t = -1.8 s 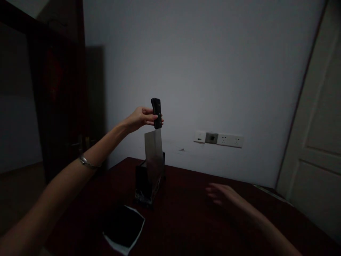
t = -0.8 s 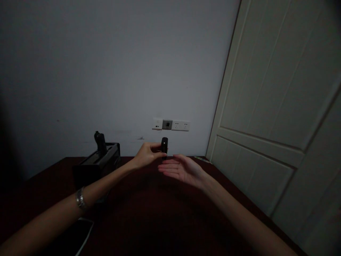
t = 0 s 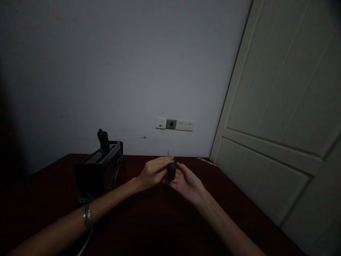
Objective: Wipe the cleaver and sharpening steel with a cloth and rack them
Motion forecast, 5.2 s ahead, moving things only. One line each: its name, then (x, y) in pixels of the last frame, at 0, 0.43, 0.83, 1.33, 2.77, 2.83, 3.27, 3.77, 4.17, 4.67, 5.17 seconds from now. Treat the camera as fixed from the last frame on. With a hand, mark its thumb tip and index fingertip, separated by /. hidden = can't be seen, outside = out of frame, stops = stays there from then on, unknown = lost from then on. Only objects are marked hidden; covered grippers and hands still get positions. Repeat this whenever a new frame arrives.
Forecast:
steel cleaver with black handle: (170, 166) (167, 166) (167, 163) (167, 162) (160, 172) (161, 173) (164, 177) (164, 177) (161, 183) stops
black and white cloth: (76, 243) (76, 243) (76, 243) (76, 243) (76, 243) (76, 243) (68, 253) outside (132, 222) (161, 161) (164, 165)
left hand: (167, 169)/(175, 162) (165, 185)/(174, 179) (166, 191)/(175, 187) (167, 195)/(175, 190) (53, 237)/(63, 237) (53, 241)/(63, 236) (65, 246)/(63, 232) (55, 235)/(54, 233) (122, 185)/(119, 184) (158, 157)/(161, 153) (168, 168)/(169, 155)
right hand: (176, 163)/(172, 165) (173, 164)/(169, 172) (169, 163)/(167, 174) (169, 164)/(165, 175) (166, 173)/(163, 186) (167, 174)/(164, 187) (170, 177)/(167, 190) (171, 179)/(167, 191) (167, 183)/(164, 195) (166, 185)/(162, 197) (168, 181)/(162, 197)

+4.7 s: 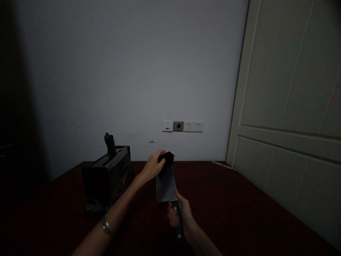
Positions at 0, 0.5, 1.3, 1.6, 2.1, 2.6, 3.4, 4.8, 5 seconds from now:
steel cleaver with black handle: (168, 191) (170, 190) (169, 191) (176, 180) (174, 182) (174, 182) (171, 191) (178, 179) (175, 184)
black and white cloth: (166, 161) (170, 166) (169, 165) (173, 169) (173, 168) (173, 169) (168, 167) (172, 171) (170, 167)
left hand: (164, 158)/(167, 154) (177, 170)/(177, 156) (177, 169)/(175, 152) (182, 176)/(182, 157) (180, 174)/(180, 155) (181, 175)/(182, 157) (177, 171)/(178, 154) (182, 179)/(182, 159) (179, 174)/(179, 155)
right hand: (176, 190)/(172, 204) (177, 186)/(171, 204) (177, 187)/(170, 206) (182, 184)/(177, 200) (181, 187)/(175, 204) (180, 187)/(175, 204) (178, 189)/(172, 206) (183, 186)/(178, 202) (181, 188)/(175, 204)

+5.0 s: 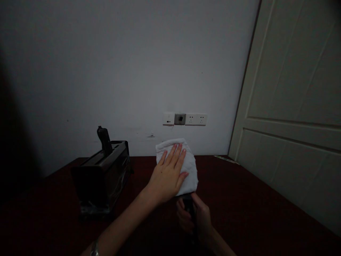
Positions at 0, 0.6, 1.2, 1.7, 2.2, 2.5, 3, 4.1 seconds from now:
steel cleaver with black handle: (182, 184) (179, 190) (179, 189) (177, 191) (174, 191) (173, 191) (166, 198) (180, 184)
black and white cloth: (177, 166) (171, 164) (169, 163) (168, 163) (168, 163) (167, 166) (159, 153) (173, 169)
left hand: (186, 173)/(186, 151) (182, 169)/(181, 149) (179, 165)/(175, 145) (177, 165)/(175, 145) (177, 169)/(177, 150) (176, 169)/(174, 147) (160, 153)/(167, 144) (185, 176)/(184, 155)
right hand: (189, 189)/(184, 209) (188, 188)/(183, 210) (188, 187)/(183, 211) (186, 188)/(181, 212) (185, 186)/(183, 210) (184, 186)/(181, 209) (177, 190)/(176, 217) (188, 181)/(185, 203)

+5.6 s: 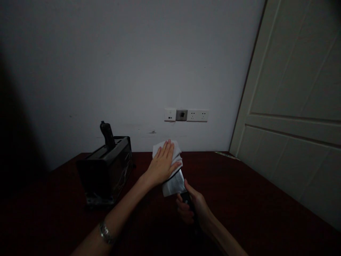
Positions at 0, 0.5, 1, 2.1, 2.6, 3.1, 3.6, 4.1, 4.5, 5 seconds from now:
steel cleaver with black handle: (174, 182) (176, 179) (179, 178) (172, 185) (181, 176) (179, 177) (179, 176) (176, 183) (175, 182) (184, 176)
black and white cloth: (167, 159) (167, 159) (170, 161) (163, 157) (174, 163) (171, 163) (170, 159) (170, 161) (169, 159) (179, 168)
left hand: (181, 164)/(174, 145) (179, 165)/(177, 147) (182, 173)/(182, 153) (175, 159)/(174, 142) (187, 174)/(186, 154) (183, 179)/(182, 151) (180, 177)/(182, 150) (183, 173)/(182, 148) (183, 168)/(180, 145) (190, 181)/(194, 161)
right hand: (183, 179)/(182, 201) (187, 177)/(186, 197) (188, 175)/(187, 194) (182, 180)/(181, 203) (190, 175)/(188, 194) (189, 176)/(188, 195) (190, 175)/(189, 195) (186, 178)/(184, 200) (185, 179)/(183, 202) (192, 173)/(191, 193)

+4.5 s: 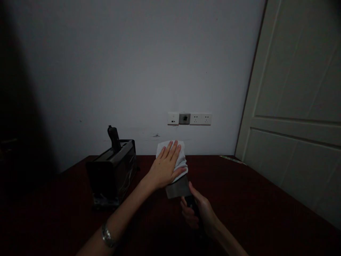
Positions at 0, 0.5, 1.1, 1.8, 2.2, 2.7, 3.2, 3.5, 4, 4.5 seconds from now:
steel cleaver with black handle: (178, 185) (187, 178) (184, 178) (182, 178) (185, 178) (171, 190) (176, 185) stops
black and white cloth: (172, 161) (182, 170) (185, 170) (180, 165) (182, 167) (164, 152) (175, 154) (175, 155) (172, 159) (174, 158)
left hand: (186, 171)/(183, 148) (193, 184)/(197, 164) (197, 187)/(198, 160) (195, 177)/(189, 150) (192, 179)/(195, 163) (168, 156)/(176, 145) (183, 167)/(185, 152) (178, 164)/(183, 156) (175, 162)/(182, 151) (191, 169)/(185, 146)
right hand: (188, 182)/(187, 205) (195, 176)/(194, 196) (194, 180)/(191, 200) (193, 181)/(189, 204) (195, 180)/(192, 199) (181, 187)/(179, 213) (187, 186)/(182, 209) stops

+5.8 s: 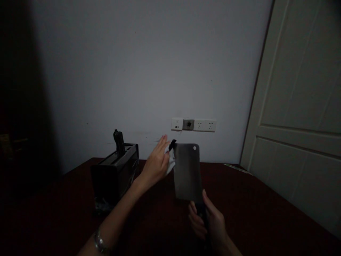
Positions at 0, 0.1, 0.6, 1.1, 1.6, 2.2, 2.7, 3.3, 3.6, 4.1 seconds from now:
steel cleaver with black handle: (190, 184) (189, 183) (185, 187) (196, 180) (194, 181) (193, 181) (189, 186) stops
black and white cloth: (168, 157) (163, 156) (167, 153) (177, 165) (176, 186) (161, 175) (182, 175) (184, 184) (182, 186) (167, 186)
left hand: (167, 153)/(170, 138) (160, 147)/(162, 134) (162, 155)/(171, 147) (175, 169)/(188, 164) (175, 195)/(191, 191) (160, 165)/(171, 157) (187, 182)/(198, 179) (187, 207)/(196, 196) (184, 204)/(194, 202) (164, 198)/(174, 197)
right hand: (201, 190)/(196, 213) (201, 189)/(197, 212) (197, 189)/(195, 215) (206, 184)/(205, 207) (206, 186)/(204, 207) (204, 184)/(202, 206) (198, 187)/(197, 210) (197, 187)/(196, 211) (197, 186)/(201, 217) (199, 189)/(199, 210)

